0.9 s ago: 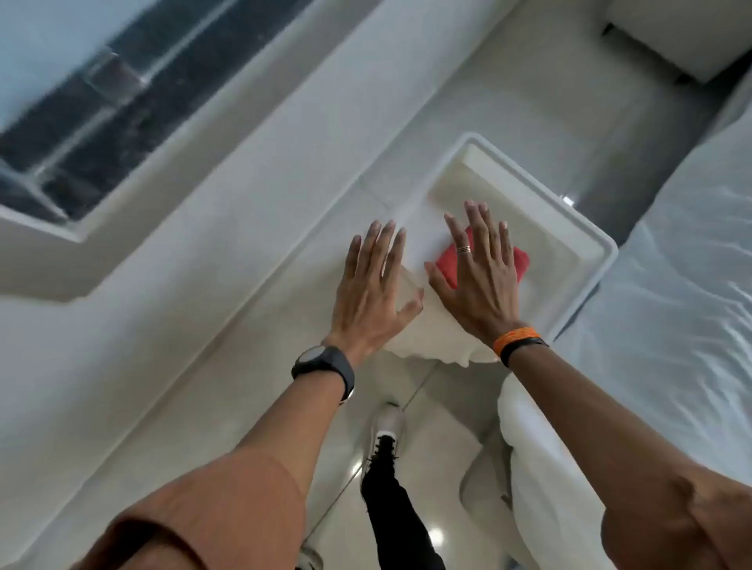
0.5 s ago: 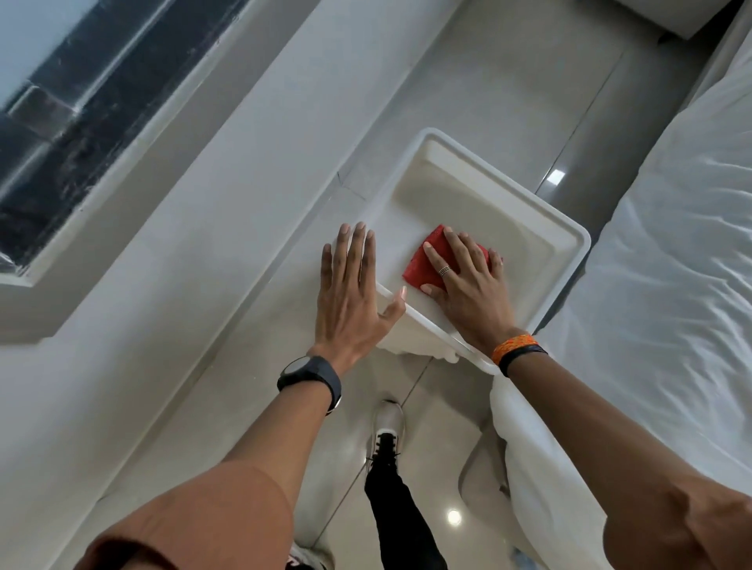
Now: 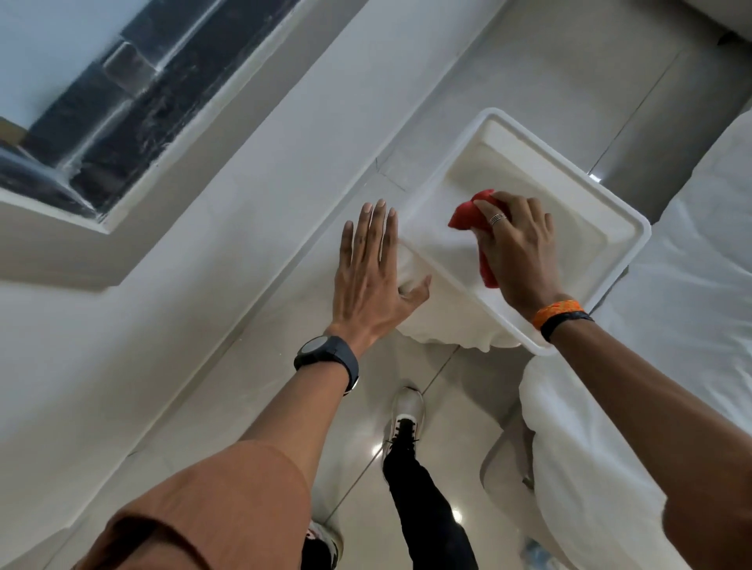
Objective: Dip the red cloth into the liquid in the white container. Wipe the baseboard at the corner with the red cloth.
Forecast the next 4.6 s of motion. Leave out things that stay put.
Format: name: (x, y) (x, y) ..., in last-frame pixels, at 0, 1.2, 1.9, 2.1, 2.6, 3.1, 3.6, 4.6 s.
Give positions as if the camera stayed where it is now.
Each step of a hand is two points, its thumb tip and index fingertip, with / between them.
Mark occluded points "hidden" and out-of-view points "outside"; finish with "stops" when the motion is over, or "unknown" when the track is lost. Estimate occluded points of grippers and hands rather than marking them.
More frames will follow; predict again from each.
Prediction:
red cloth: (482, 230) (241, 351) (245, 347) (222, 371) (210, 385) (217, 376) (234, 361) (211, 388)
left hand: (425, 272)/(383, 209) (184, 375)/(182, 354) (194, 374)/(191, 357) unknown
right hand: (485, 227)/(488, 200) (242, 347)/(243, 335) (238, 349)/(245, 335) (219, 377)/(224, 363) (206, 392)/(212, 382) (215, 384)/(220, 371) (239, 348)/(245, 339) (213, 402)/(218, 385)

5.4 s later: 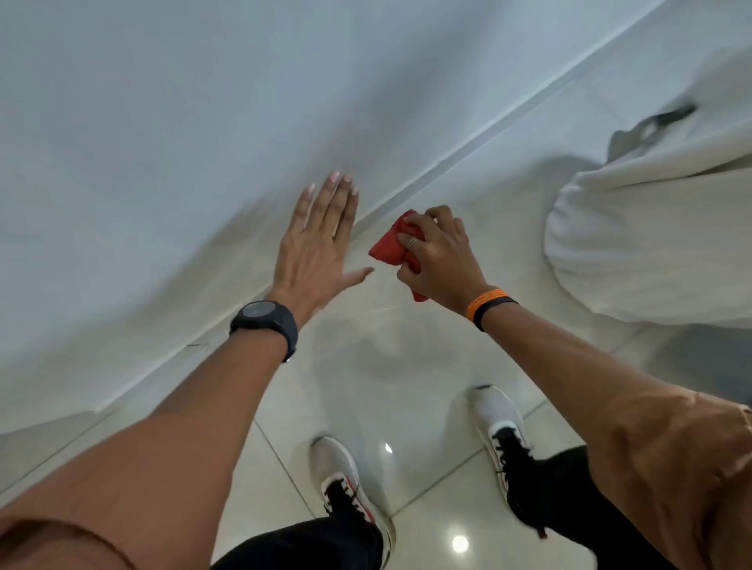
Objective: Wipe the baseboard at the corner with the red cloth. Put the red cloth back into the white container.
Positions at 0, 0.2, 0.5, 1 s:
red cloth: (403, 247) (570, 173) outside outside
left hand: (378, 263)/(353, 177) (509, 204)/(468, 69) outside outside
right hand: (409, 265)/(409, 243) (573, 198)/(572, 160) outside outside

